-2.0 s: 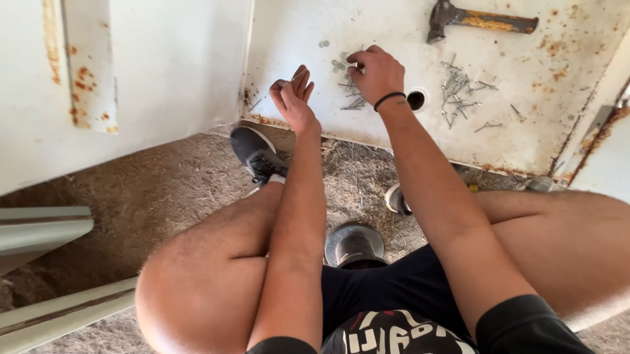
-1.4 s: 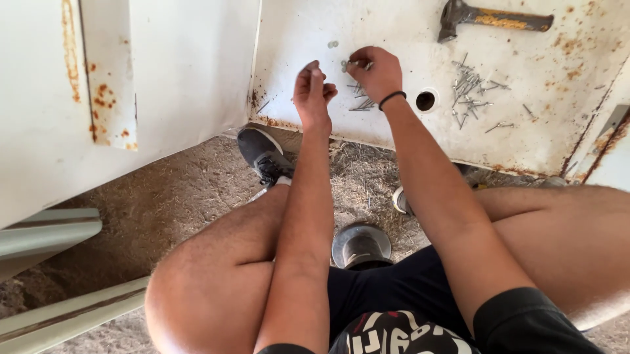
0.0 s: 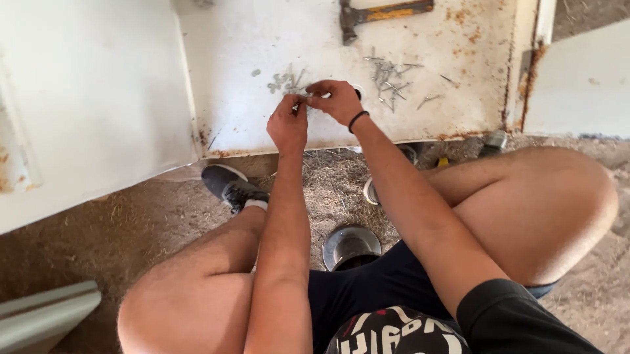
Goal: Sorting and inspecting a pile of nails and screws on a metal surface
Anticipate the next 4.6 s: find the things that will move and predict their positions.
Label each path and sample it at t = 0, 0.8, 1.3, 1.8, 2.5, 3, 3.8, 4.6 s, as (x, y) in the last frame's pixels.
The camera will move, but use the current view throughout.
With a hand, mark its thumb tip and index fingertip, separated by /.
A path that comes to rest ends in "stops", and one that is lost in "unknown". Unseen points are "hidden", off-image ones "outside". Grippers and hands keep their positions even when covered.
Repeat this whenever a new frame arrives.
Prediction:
silver rivet: (302, 96) (420, 79) hidden hidden hidden hidden hidden hidden
small metal washer: (304, 94) (420, 79) hidden hidden hidden hidden hidden hidden
silver rivet: hidden hidden hidden (283, 113) (259, 101) (262, 113) (263, 64) (281, 83)
small metal washer: hidden hidden hidden hidden hidden (278, 86) (277, 65) (298, 88)
left hand: (303, 104)/(303, 101) (275, 113)/(271, 105) (280, 121)/(275, 113) (291, 110)/(285, 105) (261, 109)/(258, 101) (264, 117)/(264, 109) (253, 76)/(247, 66) (268, 89)/(261, 74)
right hand: (307, 103)/(308, 91) (419, 81)/(412, 75) (426, 84)/(413, 75) (330, 102)/(329, 92) (297, 93)/(292, 90) (278, 89)/(280, 87) (281, 67)/(279, 54) (306, 96)/(306, 76)

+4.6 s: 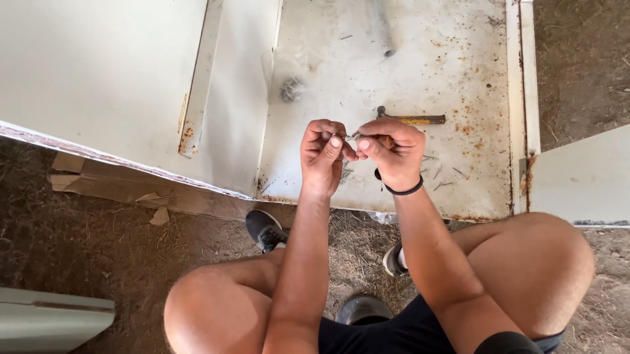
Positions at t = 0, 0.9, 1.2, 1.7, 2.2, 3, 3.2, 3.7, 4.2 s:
silver rivet: (344, 137) (357, 140) (356, 145) (363, 136) (364, 130) (357, 122) (359, 127) (415, 169) (432, 177)
small metal washer: (356, 136) (373, 146) (366, 150) (367, 136) (364, 130) (359, 121) (360, 126) (415, 169) (432, 177)
left hand: (335, 138)/(332, 130) (353, 142)/(359, 132) (345, 139)/(363, 133) (340, 135)/(362, 128) (339, 134)/(358, 124) (350, 132)/(350, 125) (351, 134)/(352, 126) (359, 164)/(355, 158) (335, 189)/(332, 182)
right hand: (361, 141)/(362, 130) (377, 143)/(376, 151) (367, 150)/(368, 157) (375, 141)/(373, 133) (369, 131)/(366, 120) (363, 126)/(365, 121) (367, 125)/(369, 119) (412, 168)/(412, 163) (429, 177)/(425, 171)

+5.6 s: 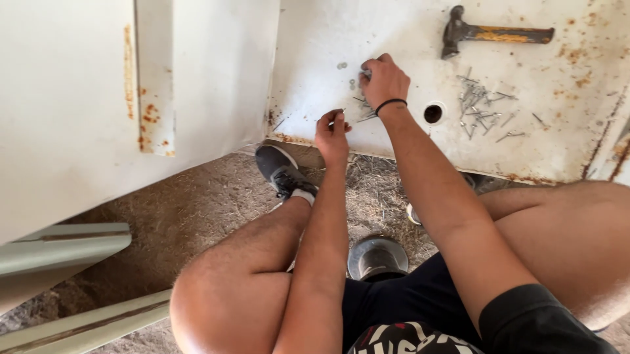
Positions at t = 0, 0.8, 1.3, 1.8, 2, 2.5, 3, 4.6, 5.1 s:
silver rivet: (341, 111) (368, 91) (386, 90) (498, 185) (517, 222) (518, 234) (507, 230) hidden hidden
small metal washer: (365, 73) (373, 87) (390, 88) (464, 150) (530, 205) (515, 215) (509, 217) hidden hidden
left hand: (339, 115)/(340, 112) (357, 90)/(361, 84) (378, 91)/(383, 88) (486, 188)/(498, 179) (489, 242)/(510, 255) (498, 259)/(510, 278) (479, 236)/(495, 255) unknown
right hand: (363, 73)/(364, 70) (372, 82)/(373, 83) (390, 86)/(391, 85) (531, 153)/(501, 146) (544, 220)/(525, 202) (522, 222)/(521, 216) (502, 231)/(518, 217) (416, 86)/(419, 54) (428, 115)/(432, 101)

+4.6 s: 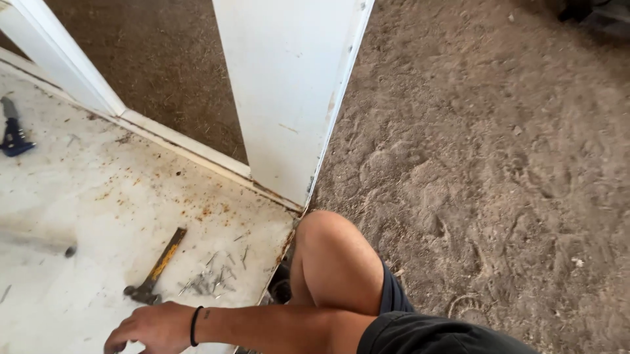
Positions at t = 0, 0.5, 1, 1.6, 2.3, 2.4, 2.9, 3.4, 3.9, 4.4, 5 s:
right hand: (139, 351)/(107, 352) (181, 331)/(183, 314) (215, 283)/(213, 277) (221, 296)/(210, 287) (225, 284)/(215, 277) (225, 279)/(217, 276) (208, 300)/(204, 300) (178, 343)/(171, 338) outside outside outside

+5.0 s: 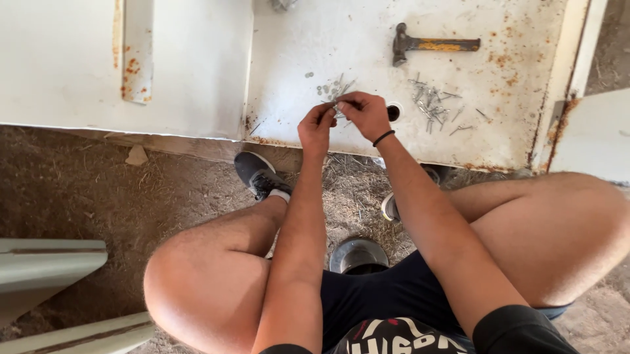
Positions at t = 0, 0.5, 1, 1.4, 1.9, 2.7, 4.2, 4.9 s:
silver rivet: (335, 106) (357, 108) (369, 122) (369, 126) (445, 112) hidden hidden hidden
small metal washer: (337, 106) (359, 108) (373, 122) (371, 126) (445, 112) hidden hidden hidden
left hand: (331, 111)/(331, 104) (354, 111)/(355, 104) (364, 118)/(364, 115) (366, 122)/(364, 120) (336, 116)/(335, 110) (328, 126)/(327, 117) (317, 95)/(316, 92) (336, 105)/(334, 101)
right hand: (339, 105)/(339, 97) (360, 108)/(368, 97) (368, 127)/(370, 115) (368, 135)/(369, 120) (437, 114)/(448, 105) (363, 126)/(358, 118) (354, 128)/(356, 125) (351, 118)/(351, 114)

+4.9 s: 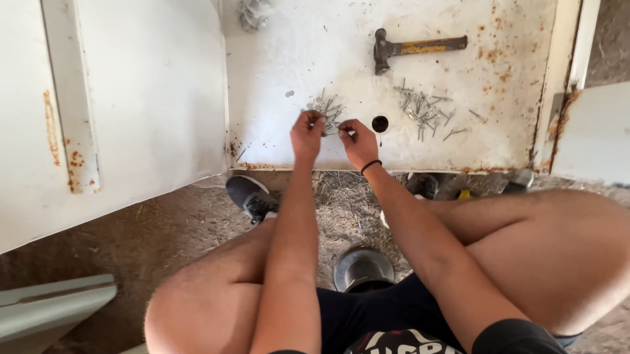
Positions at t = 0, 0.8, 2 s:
silver rivet: (335, 130) (336, 126) (446, 107)
small metal washer: (321, 120) (332, 125) (446, 107)
left hand: (323, 120)/(321, 116) (329, 125)/(326, 119) (294, 131)/(293, 123)
right hand: (341, 131)/(340, 127) (339, 132)/(339, 126) (444, 109)/(442, 104)

